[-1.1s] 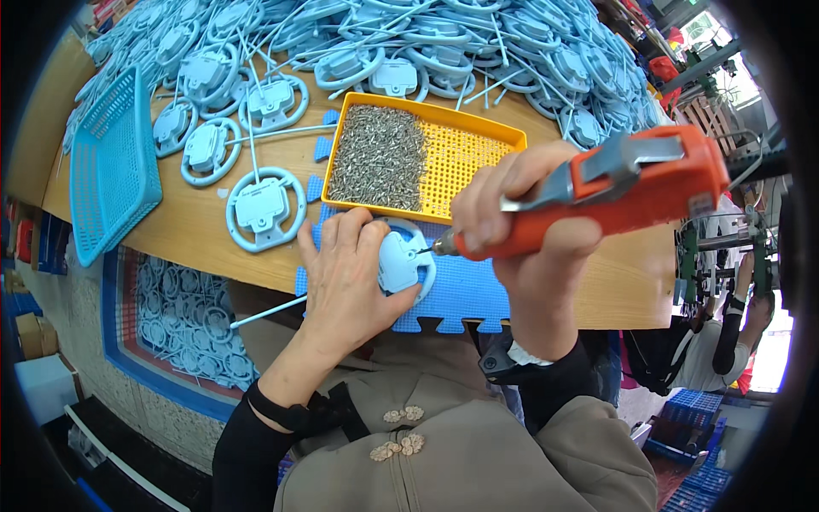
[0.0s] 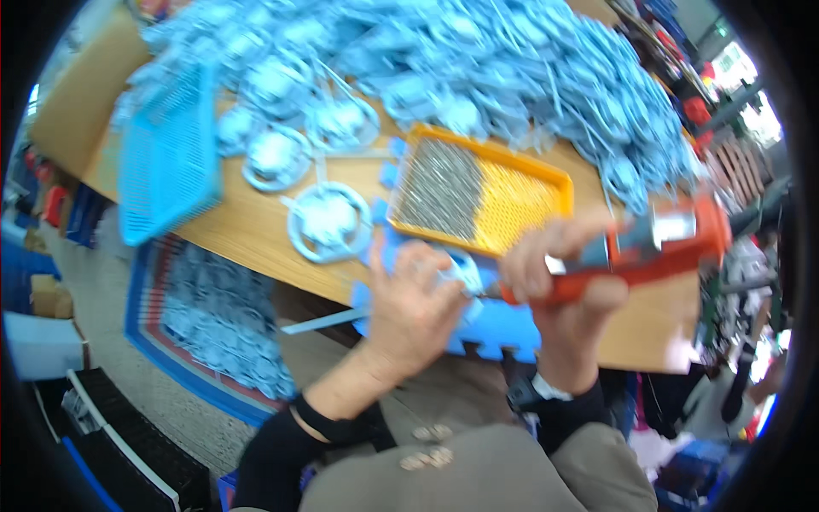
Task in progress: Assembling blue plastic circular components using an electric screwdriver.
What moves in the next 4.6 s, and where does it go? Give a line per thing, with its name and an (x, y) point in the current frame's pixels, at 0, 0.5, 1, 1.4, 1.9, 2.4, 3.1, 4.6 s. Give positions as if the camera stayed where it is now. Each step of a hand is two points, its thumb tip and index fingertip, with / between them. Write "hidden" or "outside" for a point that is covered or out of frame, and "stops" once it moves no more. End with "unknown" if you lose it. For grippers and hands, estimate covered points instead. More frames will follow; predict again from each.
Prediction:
orange electric screwdriver: (617, 256) (639, 303) (639, 280) (620, 261) (603, 244) (593, 229) (617, 197) (599, 250)
light blue plastic wheel with stem: (329, 221) (329, 221) (329, 221) (329, 221) (329, 221) (329, 221) (341, 227) (448, 288)
left hand: (465, 309)/(458, 290) (469, 323)/(466, 315) (463, 325)/(450, 278) (461, 317)/(454, 262) (460, 316)/(454, 264) (457, 315)/(452, 264) (331, 258)/(343, 201) (462, 315)/(439, 265)
right hand: (629, 304)/(554, 246) (641, 343)/(588, 283) (625, 331)/(564, 253) (606, 301)/(546, 240) (571, 289)/(530, 232) (558, 270)/(522, 229) (608, 211)/(564, 188) (564, 297)/(524, 240)

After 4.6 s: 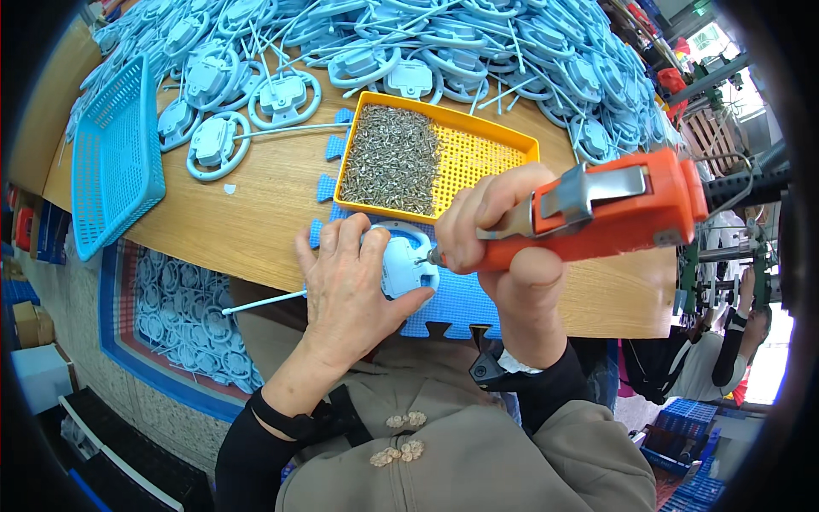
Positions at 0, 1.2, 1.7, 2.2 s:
orange electric screwdriver: (582, 215) (591, 156) (599, 160) (570, 180)
light blue plastic wheel with stem: (218, 145) (208, 156) (258, 252) (408, 271)
left hand: (421, 293)/(388, 239) (213, 160)/(190, 138) (243, 289)/(232, 214) (397, 303)/(397, 204)
right hand: (541, 282)/(482, 205) (585, 182)/(525, 153) (589, 181)/(530, 149) (529, 242)/(477, 177)

